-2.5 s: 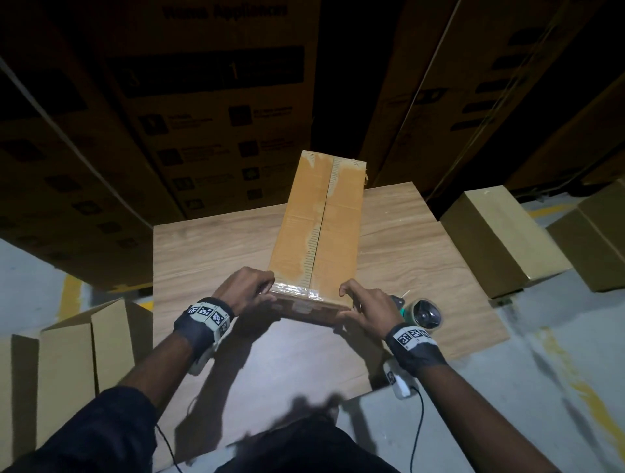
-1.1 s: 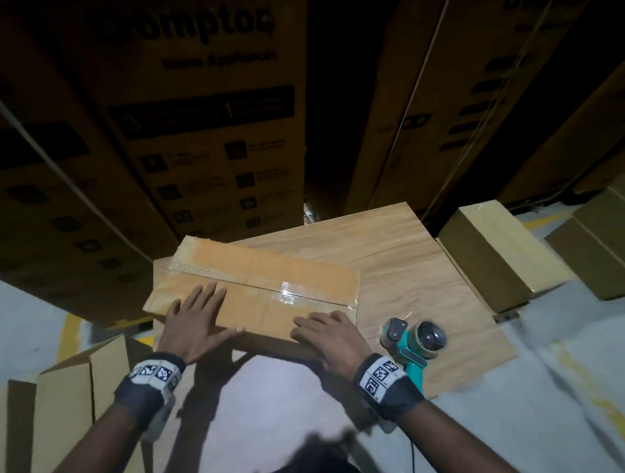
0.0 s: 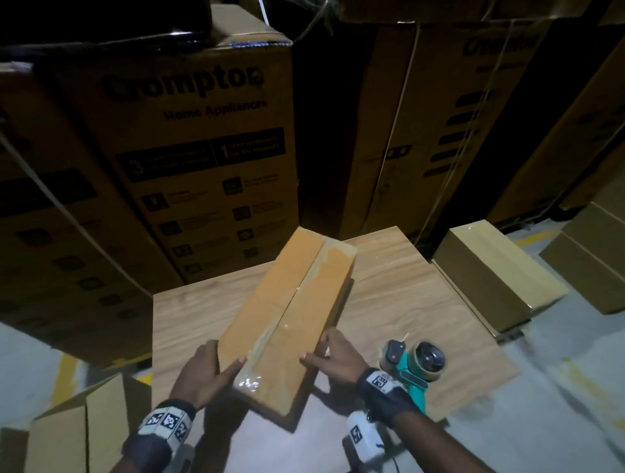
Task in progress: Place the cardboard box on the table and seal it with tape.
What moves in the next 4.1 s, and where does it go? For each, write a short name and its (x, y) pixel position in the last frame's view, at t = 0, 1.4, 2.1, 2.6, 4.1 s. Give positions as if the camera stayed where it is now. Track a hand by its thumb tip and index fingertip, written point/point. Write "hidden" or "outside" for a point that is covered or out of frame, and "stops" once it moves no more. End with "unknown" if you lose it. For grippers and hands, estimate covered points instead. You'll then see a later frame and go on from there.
long orange-brown cardboard box: (288, 314) (289, 284) (286, 277) stops
teal tape dispenser with tape roll: (414, 366) (412, 375) (363, 314) (294, 341) (286, 342)
left hand: (247, 362)/(227, 350) (266, 373)/(262, 340) (272, 327)/(287, 335) (249, 333)/(287, 355) (259, 350)/(288, 370)
right hand: (301, 354)/(319, 342) (397, 405)/(422, 394) (367, 350)/(372, 321) (334, 380)/(324, 357) (330, 376)/(321, 359)

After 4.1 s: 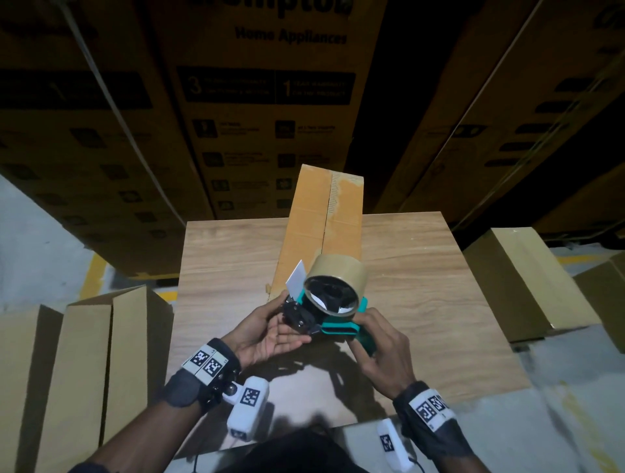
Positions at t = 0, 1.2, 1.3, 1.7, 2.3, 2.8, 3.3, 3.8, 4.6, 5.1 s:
teal tape dispenser with tape roll: (329, 300) (327, 306) (327, 304) (308, 298) (323, 294) (325, 294) (321, 298) (327, 298) (327, 299) (322, 298)
left hand: (289, 300)/(312, 325) (282, 323)/(290, 322) (280, 326)/(290, 326) (272, 317)/(274, 320) (255, 300)/(254, 303) (255, 299)/(254, 305) (263, 303)/(261, 312) (268, 298)/(254, 311) (277, 328)/(260, 283) (279, 333)/(289, 310)
right hand: (353, 342)/(349, 324) (351, 346)/(347, 327) (349, 346)/(346, 327) (337, 328)/(332, 315) (357, 318)/(348, 307) (357, 320)/(346, 307) (353, 325)/(342, 310) (356, 327)/(345, 306) (355, 326)/(343, 303) (353, 325)/(344, 311)

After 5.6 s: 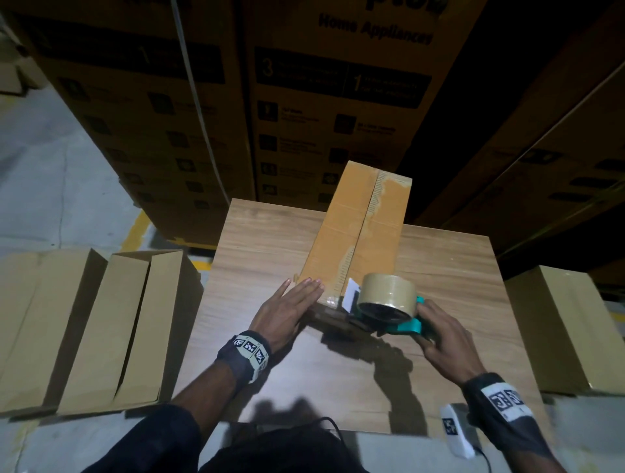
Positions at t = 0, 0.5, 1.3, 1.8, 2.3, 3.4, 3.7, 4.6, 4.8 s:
teal tape dispenser with tape roll: (385, 305) (382, 310) (406, 321) (411, 321) (448, 336) (467, 348) (423, 348) (455, 368) (445, 367)
left hand: (296, 319)/(321, 286) (329, 324)/(338, 295) (319, 324)/(346, 301) (335, 336)/(362, 312) (342, 323)/(366, 310) (370, 337)/(387, 322) (367, 336)/(386, 326) (375, 330)/(392, 317) (370, 340)/(393, 316)
right hand: (412, 339)/(403, 316) (423, 347)/(408, 323) (442, 359)/(428, 334) (442, 357)/(427, 328) (476, 375)/(460, 339) (495, 392)/(481, 349) (444, 388)/(430, 352) (445, 398)/(446, 386) (430, 392)/(428, 380)

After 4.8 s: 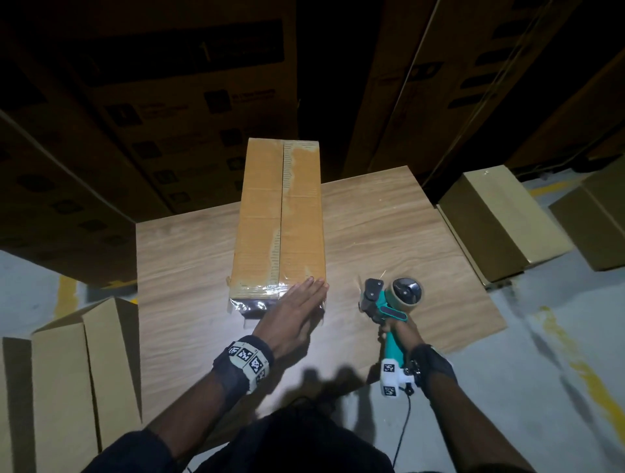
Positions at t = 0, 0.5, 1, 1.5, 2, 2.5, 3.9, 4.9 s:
left hand: (312, 316)/(326, 284) (227, 303)/(219, 278) (228, 296)/(230, 284) (220, 320)/(227, 306) (224, 322)/(227, 280) (231, 321)/(234, 293) (275, 311)/(273, 307) (273, 315)/(268, 308)
right hand: (389, 334)/(386, 323) (352, 304)/(359, 291) (335, 292)/(331, 291) (322, 323)/(325, 308) (334, 322)/(327, 276) (321, 320)/(318, 284) (279, 312)/(284, 309) (278, 311)/(283, 295)

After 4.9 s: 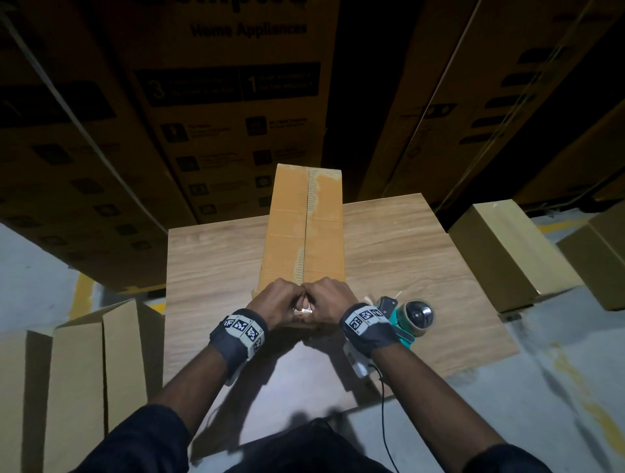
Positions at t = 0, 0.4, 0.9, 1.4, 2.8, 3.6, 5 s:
long orange-brown cardboard box: (304, 241) (305, 243) (305, 242) (304, 245) (301, 243) (293, 256) (323, 272)
left hand: (298, 318)/(295, 310) (278, 314)/(266, 303) (264, 320)/(256, 301) (266, 322)/(255, 303) (260, 260)/(256, 271) (268, 286)/(256, 288) (303, 247)/(296, 241)
right hand: (302, 314)/(308, 300) (329, 322)/(336, 312) (339, 328)/(349, 308) (343, 324)/(350, 317) (353, 316)/(346, 304) (313, 288)/(333, 290) (349, 257)/(350, 261)

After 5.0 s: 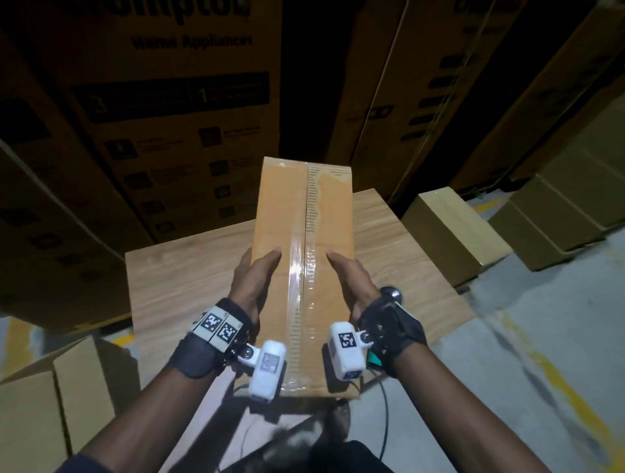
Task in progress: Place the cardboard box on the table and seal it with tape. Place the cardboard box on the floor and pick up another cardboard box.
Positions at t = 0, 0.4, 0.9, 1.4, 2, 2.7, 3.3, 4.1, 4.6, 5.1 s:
long orange-brown cardboard box: (304, 268) (413, 239) (595, 239) (583, 208) (481, 207) (432, 227) (418, 243) stops
left hand: (281, 248)/(272, 244) (399, 225)/(383, 217) (574, 224)/(544, 213) (570, 198)/(544, 193) (474, 201)/(458, 210) (429, 231)/(413, 233) (419, 251)/(402, 248) (433, 230)/(430, 229) (472, 216)/(468, 216) (467, 286)/(461, 287)
right hand: (324, 252)/(324, 257) (447, 229)/(432, 229) (615, 233)/(589, 232) (592, 203)/(577, 209) (483, 203)/(478, 213) (436, 223)/(435, 228) (424, 246)/(422, 247) (447, 225)/(444, 230) (484, 194)/(478, 198) (474, 261)/(467, 265)

